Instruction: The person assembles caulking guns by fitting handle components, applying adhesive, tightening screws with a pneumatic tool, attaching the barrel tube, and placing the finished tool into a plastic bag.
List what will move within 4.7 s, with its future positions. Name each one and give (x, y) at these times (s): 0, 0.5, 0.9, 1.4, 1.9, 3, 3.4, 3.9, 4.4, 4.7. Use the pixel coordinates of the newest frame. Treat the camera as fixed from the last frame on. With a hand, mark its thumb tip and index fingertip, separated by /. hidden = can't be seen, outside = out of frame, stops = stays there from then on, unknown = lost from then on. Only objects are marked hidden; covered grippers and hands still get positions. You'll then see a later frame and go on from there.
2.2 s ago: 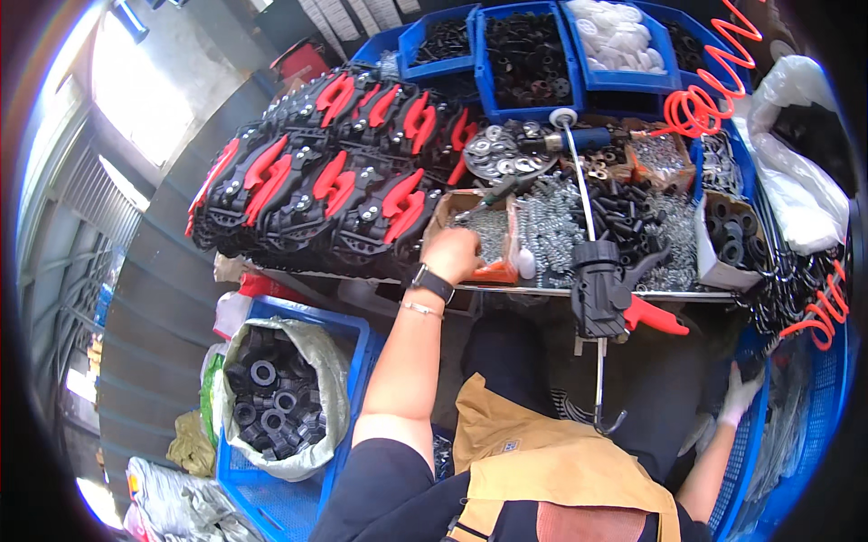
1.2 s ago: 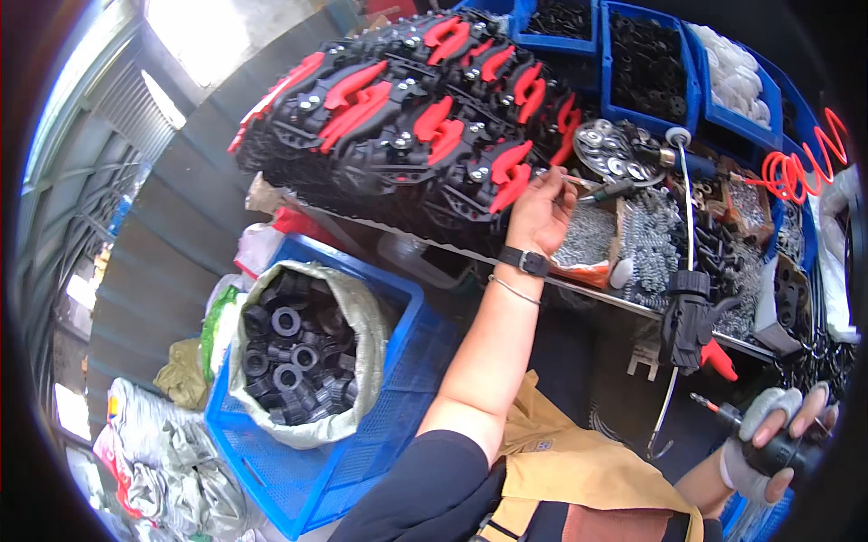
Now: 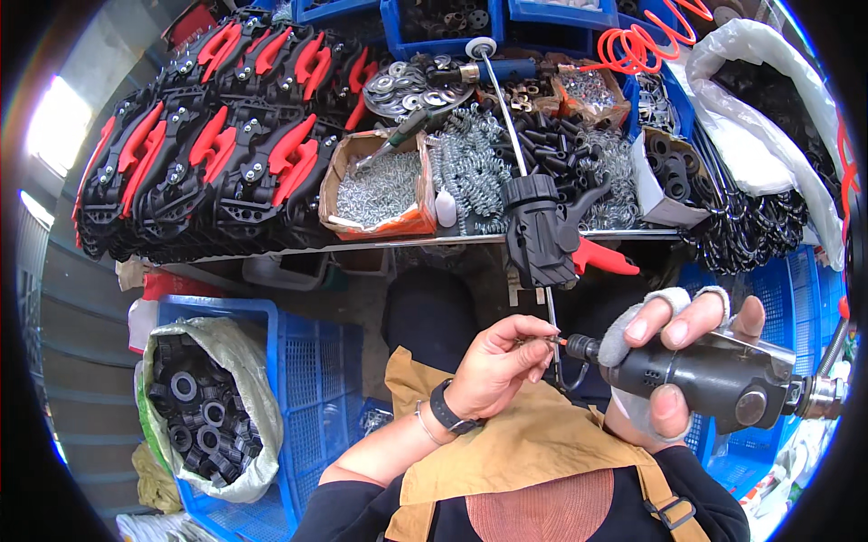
black pneumatic screwdriver: (705, 379) (660, 194) (621, 190) (695, 319) (709, 339) (710, 273) (717, 334) (701, 355) (699, 300) (676, 278)
small silver screw: hidden hidden hidden hidden hidden hidden (548, 321) (553, 321) (551, 278) hidden
left hand: (540, 338)/(551, 331) (513, 272)/(511, 262) (519, 267)/(513, 266) (522, 284)/(543, 305) (536, 294)/(554, 313) (512, 285)/(528, 299) (526, 297)/(548, 320) (535, 305)/(556, 321) (485, 247)/(488, 261) (537, 239)/(514, 276)
right hand: (658, 403)/(769, 276) (605, 202)/(663, 88) (575, 207)/(632, 108) (660, 384)/(745, 219) (679, 409)/(765, 248) (713, 304)/(746, 180) (677, 411)/(773, 252) (669, 397)/(783, 284) (662, 321)/(722, 203) (629, 295)/(682, 195)

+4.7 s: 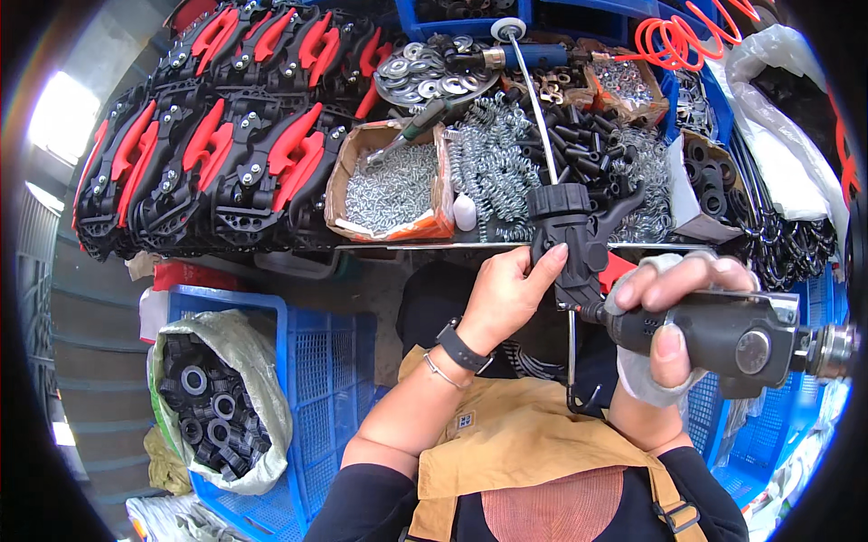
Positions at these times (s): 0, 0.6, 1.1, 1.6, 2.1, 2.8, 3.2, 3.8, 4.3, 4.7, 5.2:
black pneumatic screwdriver: (712, 336) (743, 317) hidden hidden hidden hidden hidden hidden hidden hidden hidden
black and red caulking gun handle with plunger rod: (571, 244) (559, 244) (553, 241) (684, 303) (669, 424) (675, 441) (739, 349) (554, 212) (386, 127) (336, 167) (337, 165)
black barrel tube: hidden hidden hidden hidden outside (711, 524) (710, 441) (609, 344) (604, 270) (571, 325) (553, 355)
black barrel end cap: hidden hidden hidden hidden hidden hidden hidden hidden (669, 304) (659, 383) (634, 417)
left hand: (563, 248)/(536, 283) (420, 183)/(406, 186) (555, 240)/(509, 187) (658, 324)/(685, 227) (642, 415)/(681, 435) (653, 453)/(704, 441) (714, 416)/(759, 398) (476, 257)/(537, 196) (334, 173)/(383, 114) (309, 172)/(364, 147) (307, 182)/(359, 156)
right hand: (660, 349)/(732, 237) (736, 303)/(752, 303) (713, 470)/(726, 466) (541, 507)/(560, 500) outside (701, 500)/(709, 492) (677, 458)/(735, 414) (651, 256)/(652, 255) (685, 316)/(661, 290) (632, 406)/(661, 396) (678, 391)/(622, 397)

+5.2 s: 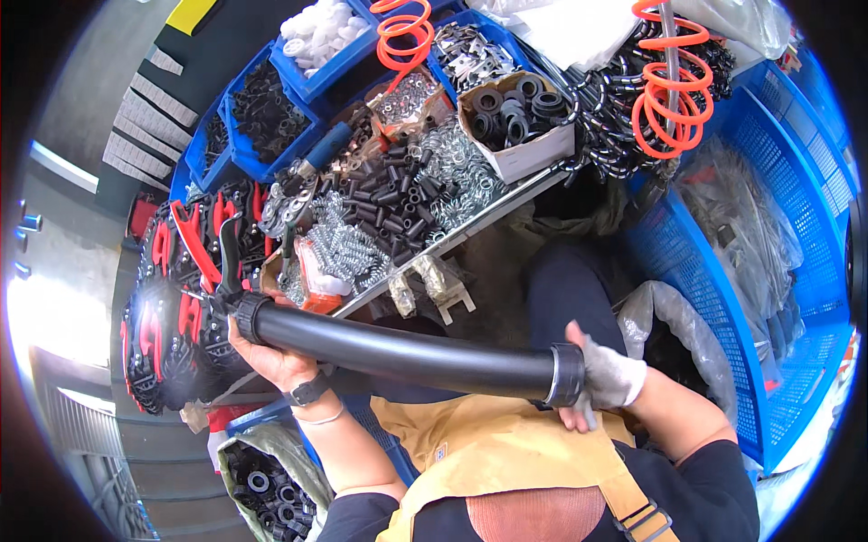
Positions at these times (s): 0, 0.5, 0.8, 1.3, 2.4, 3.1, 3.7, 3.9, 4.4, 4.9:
black and red caulking gun handle with plunger rod: (231, 306) (195, 294) (333, 235) (440, 318) hidden hidden (594, 92) (631, 19) outside (746, 263)
black barrel tube: (411, 358) (371, 321) hidden hidden (701, 251) (750, 288) (683, 252) (707, 240) (608, 216) (769, 373)
black barrel end cap: (567, 375) (517, 327) hidden hidden (618, 283) (663, 391) (639, 408) (628, 414) (596, 431) hidden
clear plastic bag: hidden hidden hidden hidden (564, 7) (547, 4) (624, 150) (634, 93) (609, 97) (724, 275)
left hand: (229, 320)/(251, 292) (202, 325)/(231, 262) (326, 304)/(307, 233) (407, 375)/(407, 288) outside (458, 35)/outside (668, 411)/(704, 419) (593, 169)/(569, 153) (553, 377)/(555, 362) (680, 447)/(715, 416)
right hand: (591, 328)/(558, 360) (515, 288)/(500, 309) (497, 281)/(500, 208) (486, 376)/(465, 374) (626, 278)/(657, 222) (702, 376)/(722, 282) (691, 352)/(692, 289) (717, 387)/(669, 343) (639, 312)/(607, 233) (765, 359)/(791, 331)

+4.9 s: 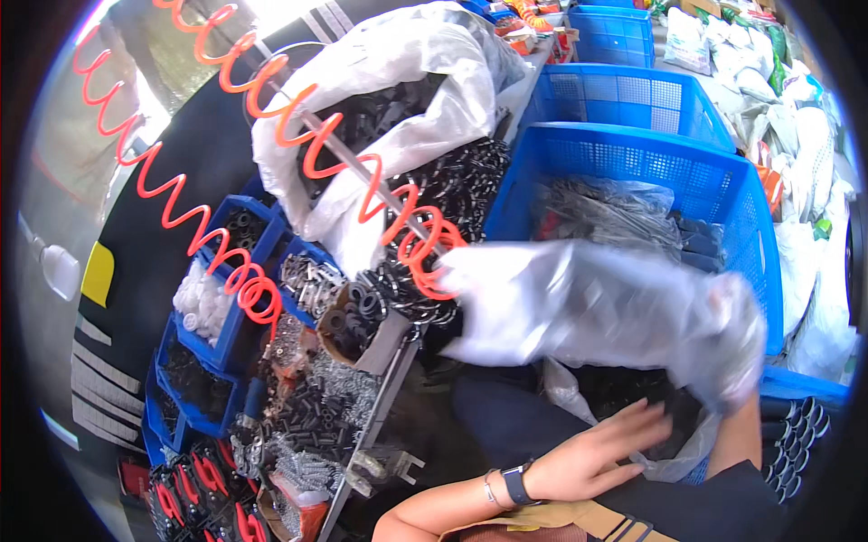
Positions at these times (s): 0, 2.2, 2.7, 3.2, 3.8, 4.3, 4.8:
black and red caulking gun handle: hidden (163, 514) (312, 505) (348, 460) (356, 453) (350, 457) (349, 463)
left hand: (636, 461)/(652, 419) (173, 529)/(154, 521) (315, 520)/(310, 482) (355, 464)/(338, 452) (361, 460)/(349, 443) (361, 463)/(341, 450) (340, 470)/(342, 452)
right hand: (675, 338)/(681, 299) (355, 412)/(353, 407) (314, 383)/(311, 367) (350, 451)/(343, 436) (348, 453)/(347, 440) (345, 449)/(359, 440) (327, 367)/(325, 361)

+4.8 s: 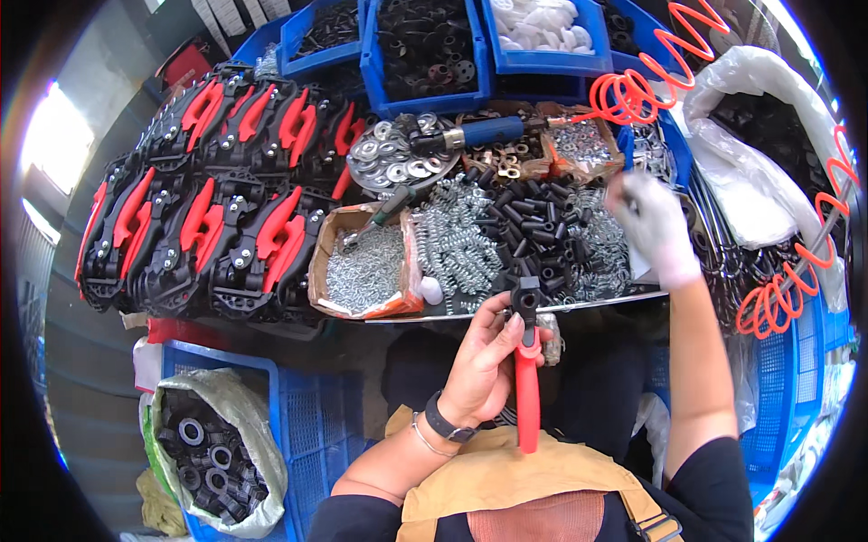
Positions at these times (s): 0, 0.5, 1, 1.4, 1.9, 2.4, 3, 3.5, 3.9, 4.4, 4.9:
black and red caulking gun handle: (526, 318) (560, 318) (541, 328) (549, 329) (547, 340) (592, 403) (541, 318) (583, 339) (650, 356) (596, 337) (613, 328)
steel plunger rod with hooked end: hidden hidden hidden hidden hidden hidden hidden hidden (774, 321) (770, 362) (672, 374)
silver metal locking plate: hidden hidden hidden (602, 357) (589, 371) (592, 406) (536, 303) (578, 333) (647, 359) (594, 340) (620, 326)
left hand: (515, 318)/(522, 295) (563, 343)/(552, 304) (526, 315)/(558, 304) (540, 328)/(546, 306) (577, 392)/(552, 325) (587, 421)/(605, 369) (538, 311)/(553, 275) (586, 342)/(592, 300) (650, 369)/(656, 332) (605, 347)/(600, 305) (623, 344)/(610, 294)
right hand: (610, 218)/(613, 210) (582, 338)/(586, 315) (665, 161)/(665, 154) (605, 371)/(605, 359) (591, 374)/(598, 364) (605, 420)/(610, 388) (803, 313)/(801, 308) (799, 280)/(798, 276) (791, 305)/(788, 310) (761, 442)/(763, 436) (726, 456)/(734, 448)

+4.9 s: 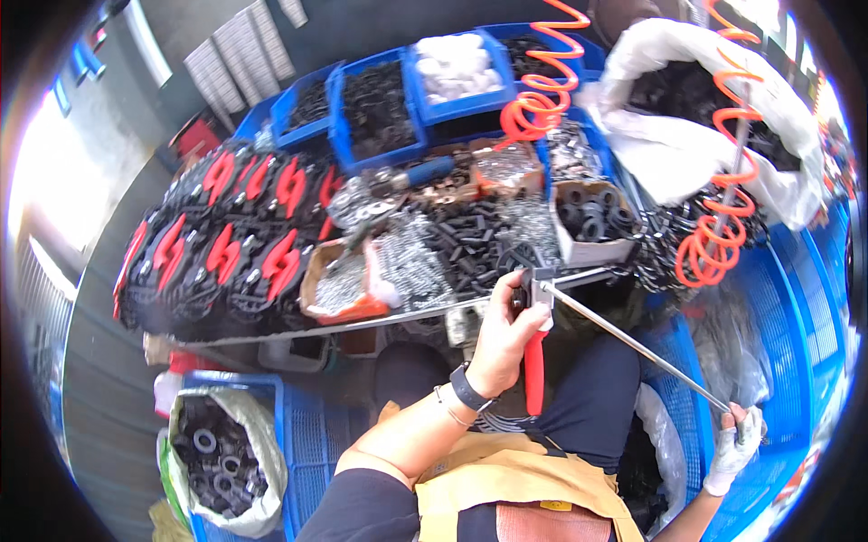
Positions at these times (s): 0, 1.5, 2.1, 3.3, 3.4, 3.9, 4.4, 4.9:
black and red caulking gun handle: (534, 298) (336, 245) (400, 238) (443, 276) (430, 282) (488, 363) (489, 343) (489, 343)
steel plunger rod with hooked end: (640, 350) (379, 342) (456, 355) (479, 361) (475, 365) hidden hidden hidden
silver metal locking plate: (541, 295) (340, 282) (405, 283) (464, 319) (448, 329) hidden hidden hidden
left hand: (543, 308)/(529, 272) (305, 289)/(293, 240) (400, 288)/(374, 230) (449, 323)/(423, 312) (441, 339)/(407, 322) (502, 426)/(526, 419) (359, 392)/(353, 378) (246, 460)/(233, 459)
right hand: (725, 419)/(732, 408) (459, 171)/(462, 170) (483, 297)/(485, 293) (476, 326)/(468, 312) (462, 338)/(451, 330) (516, 357)/(514, 356) (411, 248)/(418, 235) (433, 253)/(416, 226)

